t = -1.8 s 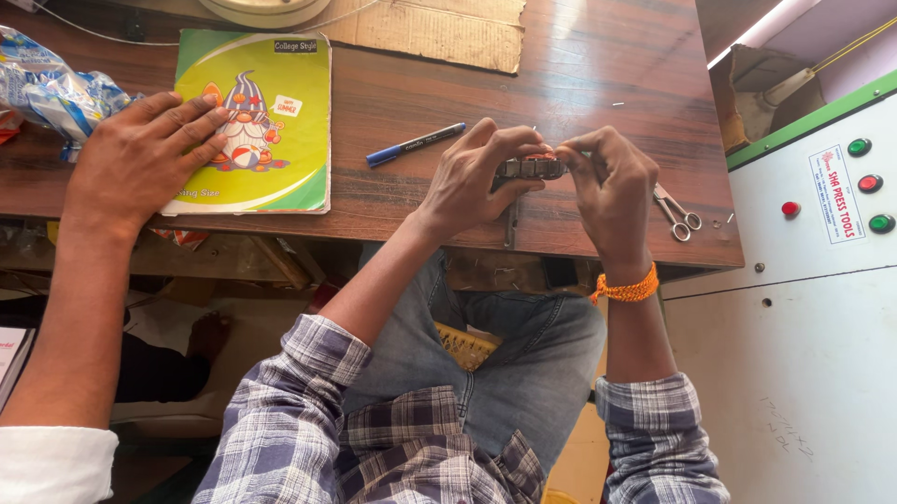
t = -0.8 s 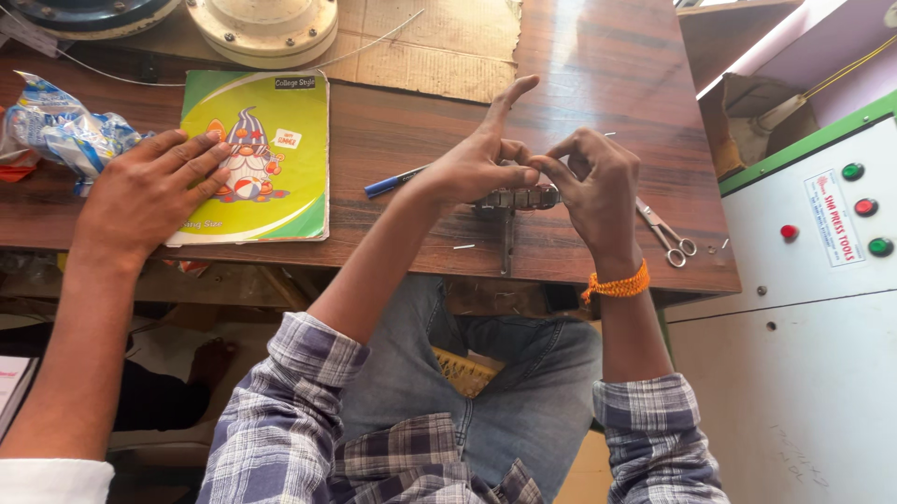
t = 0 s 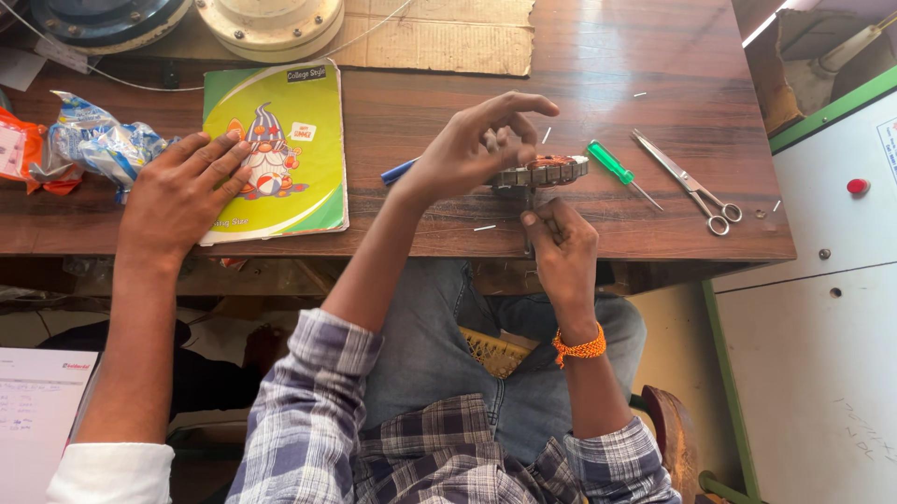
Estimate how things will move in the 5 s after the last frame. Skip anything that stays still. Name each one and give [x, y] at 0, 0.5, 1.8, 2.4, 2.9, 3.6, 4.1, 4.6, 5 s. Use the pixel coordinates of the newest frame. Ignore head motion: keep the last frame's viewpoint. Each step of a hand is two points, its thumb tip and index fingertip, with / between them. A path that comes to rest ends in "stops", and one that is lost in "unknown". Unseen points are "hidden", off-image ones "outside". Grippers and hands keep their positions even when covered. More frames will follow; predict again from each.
left hand: [542, 165]/[560, 102] [551, 191]/[547, 146] [565, 156]/[564, 38] [540, 154]/[564, 42] [549, 194]/[554, 117] [568, 190]/[568, 152] [569, 189]/[566, 145] [571, 149]/[553, 37] [529, 157]/[537, 50]
right hand: [527, 215]/[532, 228] [598, 193]/[599, 192] [561, 131]/[569, 129] [537, 193]/[542, 196] [562, 217]/[561, 219] [581, 133]/[590, 134] [571, 121]/[582, 119] [561, 122]/[582, 121] [540, 192]/[548, 197]

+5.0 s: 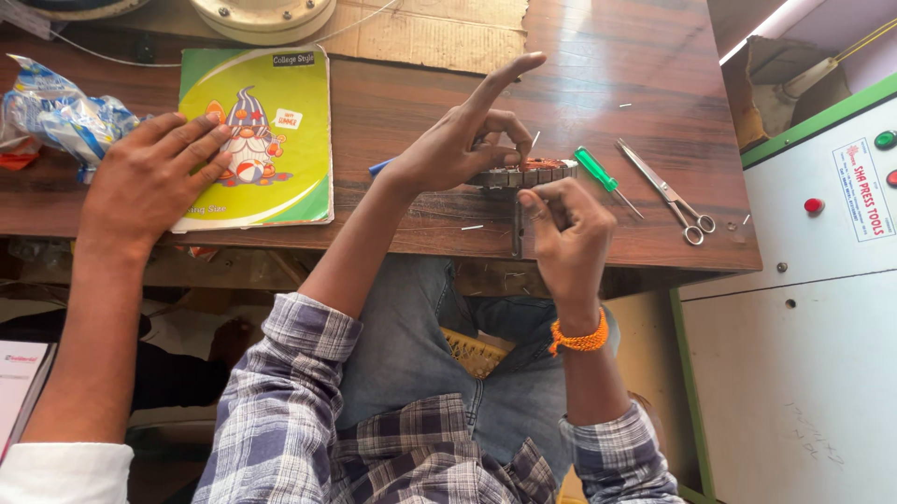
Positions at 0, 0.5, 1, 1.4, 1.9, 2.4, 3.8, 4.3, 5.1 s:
left hand: [516, 160]/[529, 54] [554, 194]/[558, 154] [548, 193]/[545, 155] [555, 192]/[554, 157] [563, 156]/[544, 78] [537, 158]/[552, 54] [551, 194]/[554, 158] [565, 194]/[558, 139] [538, 169]/[549, 48]
right hand: [525, 195]/[533, 201] [570, 195]/[570, 195] [562, 145]/[573, 147] [568, 139]/[577, 140] [558, 124]/[571, 123] [535, 182]/[546, 185] [565, 148]/[577, 152] [557, 129]/[567, 132] [533, 195]/[540, 202]

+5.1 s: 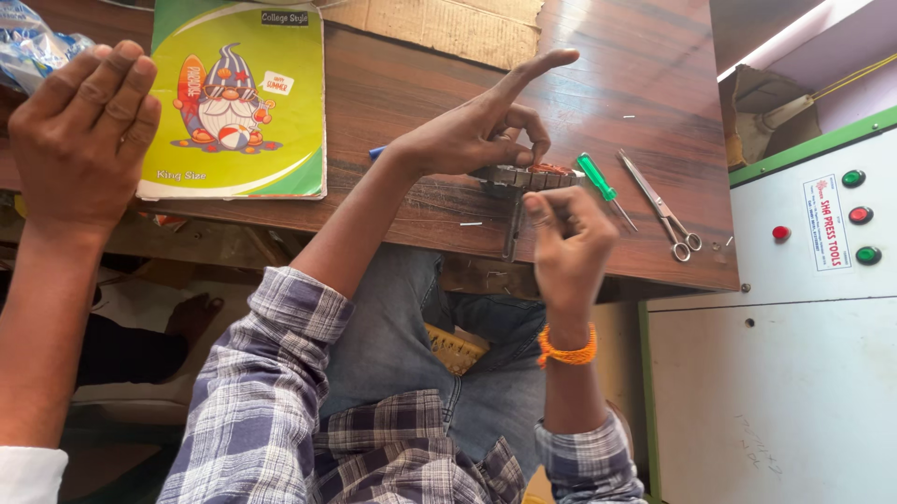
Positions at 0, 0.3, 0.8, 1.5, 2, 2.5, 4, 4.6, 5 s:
left hand: [537, 170]/[563, 48] [529, 160]/[570, 83] [553, 199]/[550, 165] [564, 168]/[543, 116] [547, 161]/[573, 52] [518, 160]/[557, 66] [560, 155]/[545, 42] [515, 163]/[542, 53] [542, 206]/[563, 126]
right hand: [530, 196]/[534, 204] [535, 211]/[535, 219] [593, 192]/[598, 195] [563, 140]/[573, 138] [559, 137]/[575, 137] [525, 216]/[529, 225] [553, 138]/[567, 135] [523, 202]/[527, 210] [540, 205]/[538, 205]

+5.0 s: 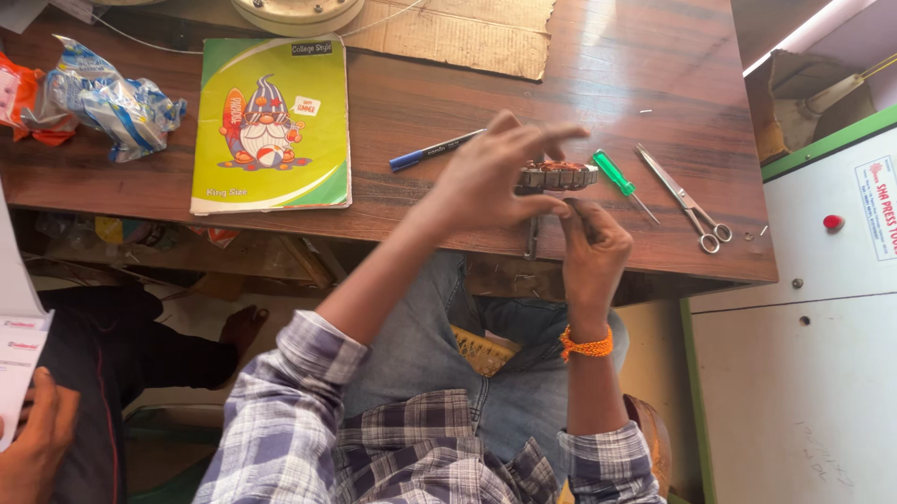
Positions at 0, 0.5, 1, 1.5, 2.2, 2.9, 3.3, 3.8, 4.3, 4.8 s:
left hand: [561, 204]/[575, 124] [564, 200]/[566, 163] [572, 202]/[572, 156] [570, 170]/[571, 48] [561, 207]/[576, 133] [564, 200]/[568, 163] [585, 167]/[557, 57] [543, 175]/[559, 66] [552, 205]/[568, 148] [550, 200]/[556, 165]
right hand: [562, 205]/[560, 205] [589, 178]/[601, 181] [576, 144]/[583, 143] [570, 153]/[588, 154] [565, 214]/[559, 214] [578, 145]/[588, 149] [567, 131]/[591, 132] [555, 193]/[562, 203] [558, 220]/[562, 219] [584, 159]/[595, 167]

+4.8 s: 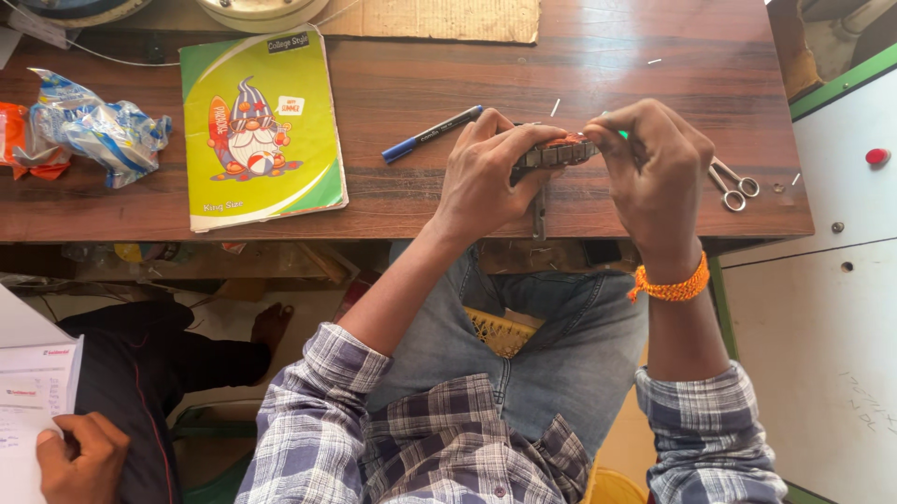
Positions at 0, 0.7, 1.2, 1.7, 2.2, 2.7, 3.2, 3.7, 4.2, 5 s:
metal motor stator with copper windings and shaft: [552, 155] [554, 156] [547, 155] [558, 155] [554, 158] [557, 156] [548, 155] [546, 155] [557, 151] [565, 142]
left hand: [558, 172]/[561, 133] [578, 136]/[566, 2] [540, 143]/[553, 29] [566, 177]/[578, 133] [569, 178]/[574, 132] [583, 132]/[541, 13] [543, 139]/[555, 15] [540, 138]/[568, 58] [563, 174]/[577, 130] [586, 121]/[554, 15]
right hand: [590, 124]/[603, 131] [582, 100]/[591, 95] [534, 194]/[539, 202] [588, 184]/[587, 180] [582, 131]/[595, 132] [571, 110]/[591, 103] [546, 171]/[560, 175] [538, 195]/[544, 199] [613, 165]/[620, 176] [585, 88]/[603, 88]

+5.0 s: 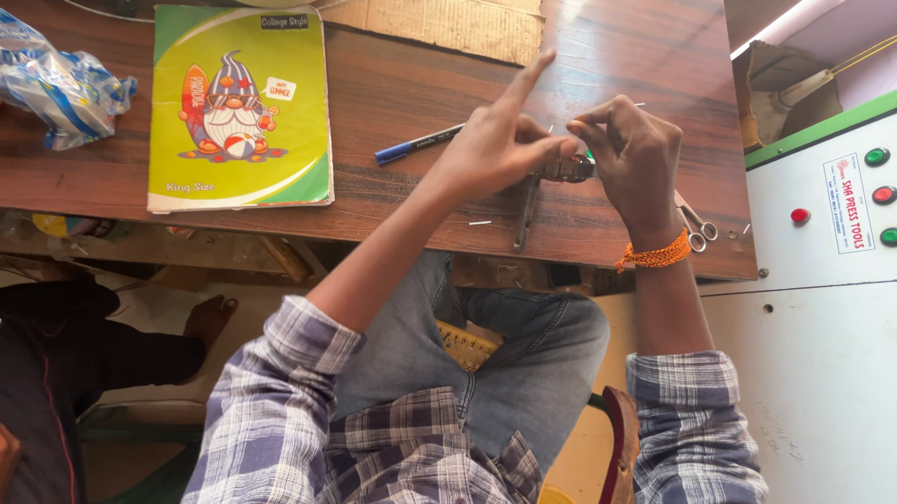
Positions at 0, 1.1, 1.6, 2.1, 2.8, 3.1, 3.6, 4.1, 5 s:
left hand: [571, 150]/[553, 45] [558, 192]/[570, 147] [562, 184]/[561, 149] [581, 149]/[569, 30] [546, 163]/[577, 104] [561, 189]/[564, 148] [567, 188]/[573, 147] [582, 150]/[579, 41] [561, 188]/[571, 134]
right hand: [573, 119]/[590, 122] [581, 202]/[580, 201] [579, 133]/[591, 136] [565, 121]/[587, 120] [526, 210]/[530, 224] [589, 199]/[590, 198] [583, 128]/[587, 127] [571, 119]/[591, 118] [569, 204]/[567, 203]

